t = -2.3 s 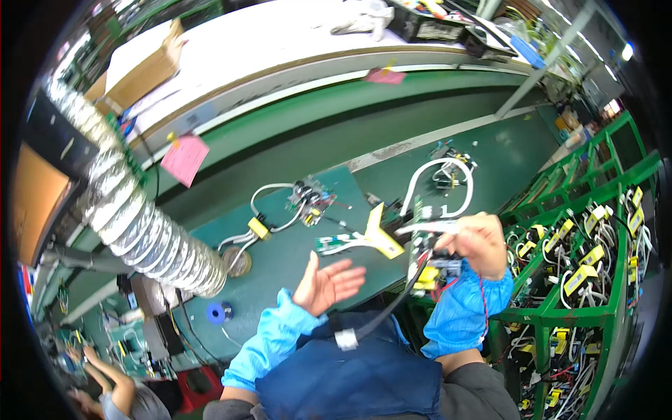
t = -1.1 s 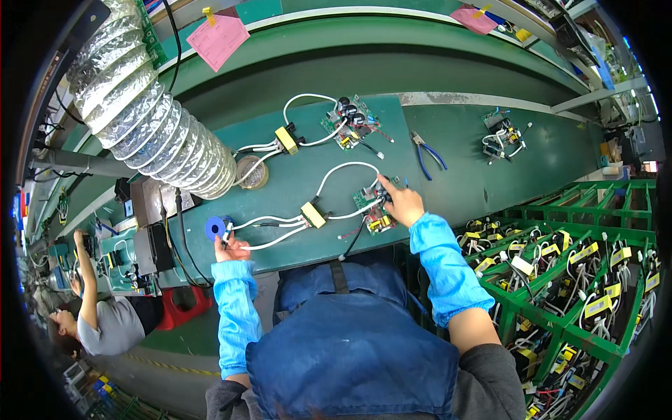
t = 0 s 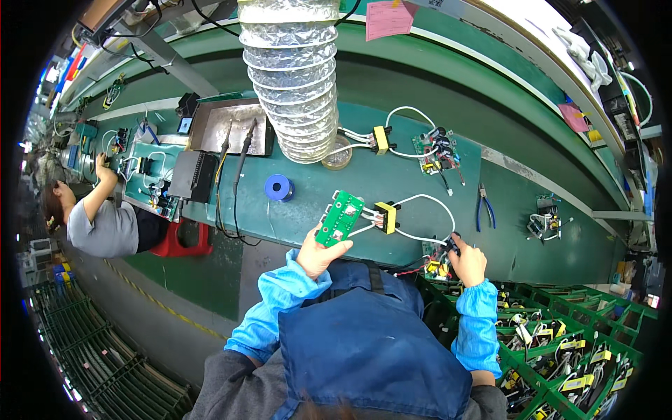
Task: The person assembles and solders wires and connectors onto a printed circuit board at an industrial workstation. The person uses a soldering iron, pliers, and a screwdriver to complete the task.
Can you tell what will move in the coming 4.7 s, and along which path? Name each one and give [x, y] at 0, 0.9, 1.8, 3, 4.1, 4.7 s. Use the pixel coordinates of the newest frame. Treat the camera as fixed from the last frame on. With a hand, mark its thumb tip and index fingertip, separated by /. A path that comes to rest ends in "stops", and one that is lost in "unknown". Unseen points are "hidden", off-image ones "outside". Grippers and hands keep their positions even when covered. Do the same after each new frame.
wired circuit board assembly with yellow transformer: [386, 217] [388, 216] [398, 217] [377, 213] [339, 210] [349, 208]
black-handled soldering iron: [248, 142] [248, 142] [248, 142] [248, 142] [373, 210] [344, 209]
left hand: [351, 243]/[346, 223] [351, 238]/[353, 209] [338, 226]/[335, 199] [269, 189]/[263, 195] [289, 211]/[291, 210] [301, 209]/[298, 203]
right hand: [453, 253]/[455, 237] [448, 244]/[428, 234] [458, 253]/[440, 240] [442, 245]/[457, 227] [331, 235]/[337, 222] [344, 225]/[338, 220]

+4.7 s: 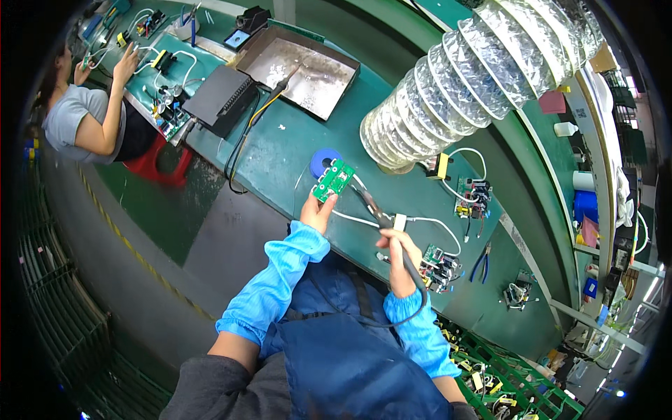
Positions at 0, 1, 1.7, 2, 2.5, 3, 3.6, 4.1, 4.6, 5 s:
wired circuit board assembly with yellow transformer: [399, 224] [398, 225] [392, 233] [397, 229] [417, 222] [401, 228] [399, 226] [394, 228] stops
black-handled soldering iron: [379, 216] [365, 211] [375, 198] [385, 191] [364, 212] [351, 215] [359, 212] [375, 206] [378, 201] [381, 199]
right hand: [392, 241]/[385, 231] [363, 227]/[361, 213] [385, 216]/[377, 204] [394, 202]/[383, 193] [358, 214]/[354, 204] [342, 221]/[343, 207] [357, 231]/[354, 216] [383, 227]/[376, 213] [382, 215]/[374, 202] [387, 210]/[379, 198]

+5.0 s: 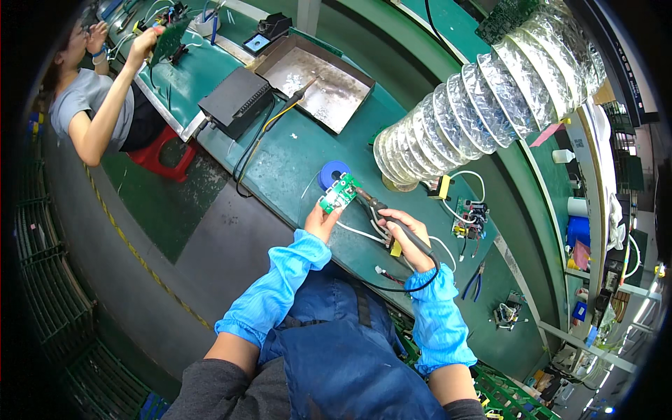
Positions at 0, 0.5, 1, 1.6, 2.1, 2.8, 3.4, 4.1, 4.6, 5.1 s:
wired circuit board assembly with yellow transformer: [396, 247] [379, 238] [401, 241] [393, 245] [403, 236] [402, 242] [384, 237] [405, 244] [414, 254] [403, 249]
black-handled soldering iron: [384, 213] [372, 217] [354, 226] [378, 219] [380, 225] [313, 107] [330, 109] stops
left hand: [338, 210]/[335, 198] [340, 209]/[336, 198] [340, 209]/[335, 197] [341, 209]/[336, 197] [331, 204]/[329, 194] [297, 135]/[295, 134] [287, 185]/[283, 179] [329, 204]/[331, 198] [336, 211]/[338, 204] [404, 274]/[404, 276]
right hand: [390, 225]/[383, 212] [373, 226]/[366, 216] [353, 243]/[349, 229] [386, 236]/[378, 225] [382, 249]/[381, 232] [375, 270]/[392, 246] [424, 300]/[444, 287] [457, 285]/[437, 275] [469, 286]/[448, 273] [417, 278]/[434, 264]

